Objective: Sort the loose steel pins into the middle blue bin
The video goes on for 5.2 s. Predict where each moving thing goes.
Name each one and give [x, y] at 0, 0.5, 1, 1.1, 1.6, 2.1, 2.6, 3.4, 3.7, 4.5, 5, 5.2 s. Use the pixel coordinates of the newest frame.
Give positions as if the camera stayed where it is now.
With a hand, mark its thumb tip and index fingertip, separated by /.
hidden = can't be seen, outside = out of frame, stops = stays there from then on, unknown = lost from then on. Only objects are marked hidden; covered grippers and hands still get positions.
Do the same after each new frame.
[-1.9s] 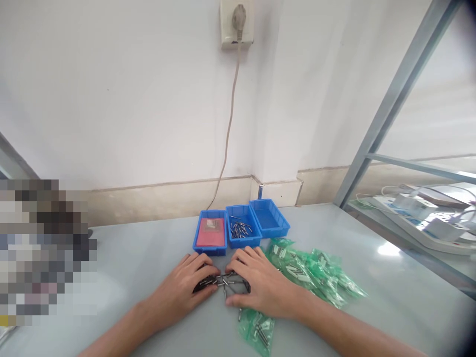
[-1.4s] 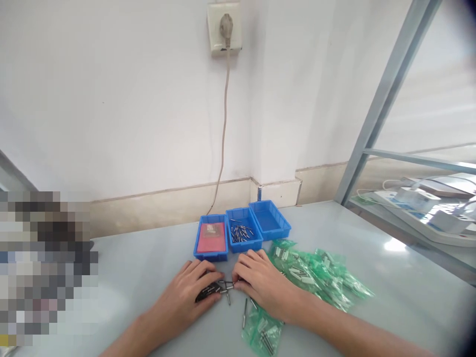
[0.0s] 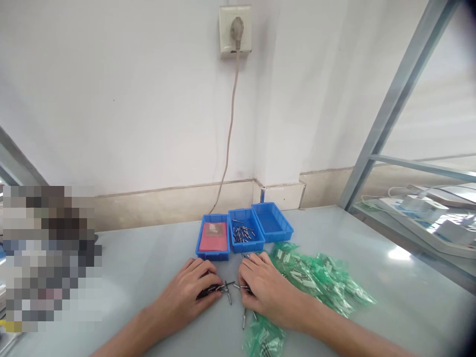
steel pin: hidden [237, 272] [243, 260] [243, 257] [239, 253] [243, 247] [240, 246] hidden hidden hidden hidden hidden
right hand: [246, 286]/[247, 291] [242, 263]/[242, 271] [240, 261]/[239, 265] [242, 258]/[239, 264] [245, 256]/[241, 255] [244, 244]/[240, 255] [242, 247]/[247, 259] [237, 278]/[240, 284] [243, 267]/[241, 277] [240, 265]/[241, 275] [235, 277]/[239, 282] [232, 286]/[238, 287]

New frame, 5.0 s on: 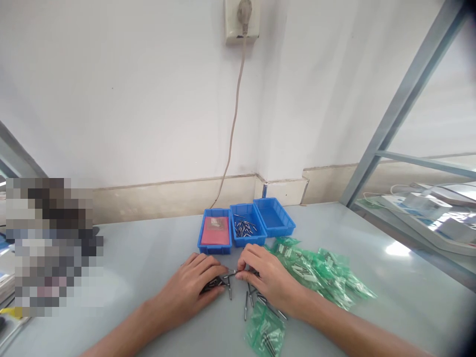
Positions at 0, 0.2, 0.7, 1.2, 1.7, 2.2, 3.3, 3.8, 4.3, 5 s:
steel pin: hidden hidden hidden [233, 275] [246, 255] [255, 238] [247, 241] [247, 241] [241, 249] [251, 237]
left hand: [223, 286]/[227, 276] [223, 284]/[227, 277] [224, 284]/[224, 285] [219, 275]/[219, 281] [213, 268]/[212, 276] [208, 266]/[211, 272] [212, 268]/[215, 271] [213, 269]/[219, 272] [224, 296]/[222, 272] [220, 283]/[217, 279]
right hand: [238, 270]/[242, 275] [235, 279]/[241, 280] [233, 286]/[241, 284] [234, 283]/[242, 283] [243, 252]/[246, 262] [254, 232]/[262, 259] [251, 241]/[250, 247] [250, 241]/[249, 246] [247, 247]/[247, 256] [251, 235]/[256, 250]

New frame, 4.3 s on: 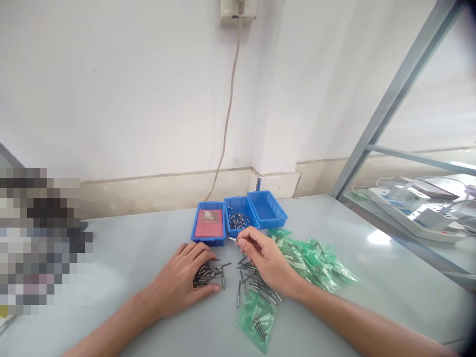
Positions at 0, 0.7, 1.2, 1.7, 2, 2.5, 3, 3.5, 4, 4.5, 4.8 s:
steel pin: [234, 240] [244, 229] hidden hidden hidden hidden hidden hidden hidden hidden hidden
left hand: [218, 286]/[216, 263] [214, 274]/[211, 269] [214, 273]/[212, 269] [214, 272]/[211, 270] [213, 272]/[211, 269] [213, 272]/[211, 270] [213, 270]/[211, 270] [214, 271]/[212, 268] [220, 282]/[214, 269] [214, 269]/[213, 270] [214, 271]/[214, 268]
right hand: [240, 238]/[240, 247] [244, 226]/[249, 241] [229, 273]/[231, 251] [238, 257]/[238, 264] [237, 257]/[236, 255] [240, 256]/[239, 261] [235, 260]/[234, 267] [230, 261]/[229, 266] [227, 260]/[230, 265] [228, 257]/[230, 262] [230, 252]/[231, 256]

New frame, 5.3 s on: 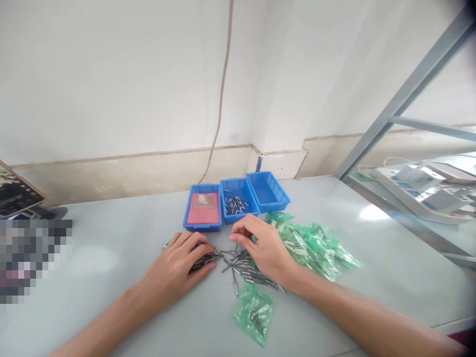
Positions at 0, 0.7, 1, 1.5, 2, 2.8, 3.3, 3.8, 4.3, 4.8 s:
bunch of steel pins: [202, 261] [203, 257] [203, 257] [202, 258] [202, 259] [200, 256] [198, 256] [190, 264] [186, 264] [200, 265]
steel pin: hidden hidden hidden [220, 249] [235, 243] [239, 224] [235, 224] [242, 212] [251, 217] [249, 213]
left hand: [211, 261]/[213, 255] [209, 256]/[215, 253] [207, 254]/[214, 253] [206, 253]/[213, 254] [207, 251]/[214, 251] [207, 252]/[218, 248] [215, 258]/[222, 253] [208, 311]/[211, 251] [198, 296]/[173, 237] [209, 287]/[195, 242]
right hand: [232, 234]/[234, 239] [231, 239]/[232, 238] [231, 241]/[225, 241] [229, 243]/[224, 248] [238, 230]/[234, 241] [239, 225]/[236, 230] [237, 222]/[240, 227] [248, 209]/[247, 222] [252, 219]/[253, 229] [249, 212]/[249, 220]

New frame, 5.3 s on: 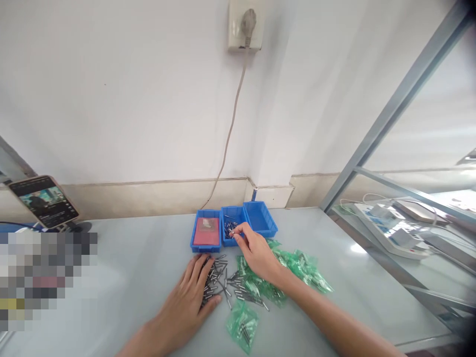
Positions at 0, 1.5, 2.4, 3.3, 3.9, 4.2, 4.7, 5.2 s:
steel pin: [234, 233] [234, 235] [238, 246] [237, 248] [239, 245] [241, 240] hidden hidden
left hand: [216, 293]/[215, 259] [224, 291]/[225, 260] [226, 286]/[226, 262] [228, 304]/[227, 264] [227, 322]/[228, 265] [226, 307]/[227, 263] [224, 293]/[224, 267] [224, 290]/[224, 265]
right hand: [236, 234]/[234, 237] [238, 237]/[235, 240] [239, 245]/[244, 246] [237, 250]/[241, 249] [237, 244]/[240, 248] [243, 235]/[240, 245] [228, 284]/[233, 269] [222, 286]/[231, 269]

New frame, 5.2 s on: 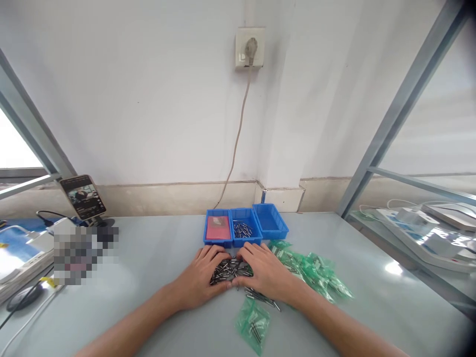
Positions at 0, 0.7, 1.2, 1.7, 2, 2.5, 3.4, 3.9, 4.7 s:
steel pin: hidden hidden hidden hidden [235, 253] [244, 239] [240, 239] [239, 245] hidden
left hand: [233, 285]/[233, 261] [232, 283]/[233, 261] [231, 278]/[231, 260] [230, 273]/[227, 264] [229, 273]/[225, 266] stops
right hand: [231, 281]/[240, 266] [238, 266]/[241, 266] [237, 261]/[240, 264] [237, 256]/[240, 261] [240, 249]/[239, 254] [244, 240]/[245, 248] [244, 240]/[242, 247] [242, 247]/[246, 250] [236, 268]/[234, 263]

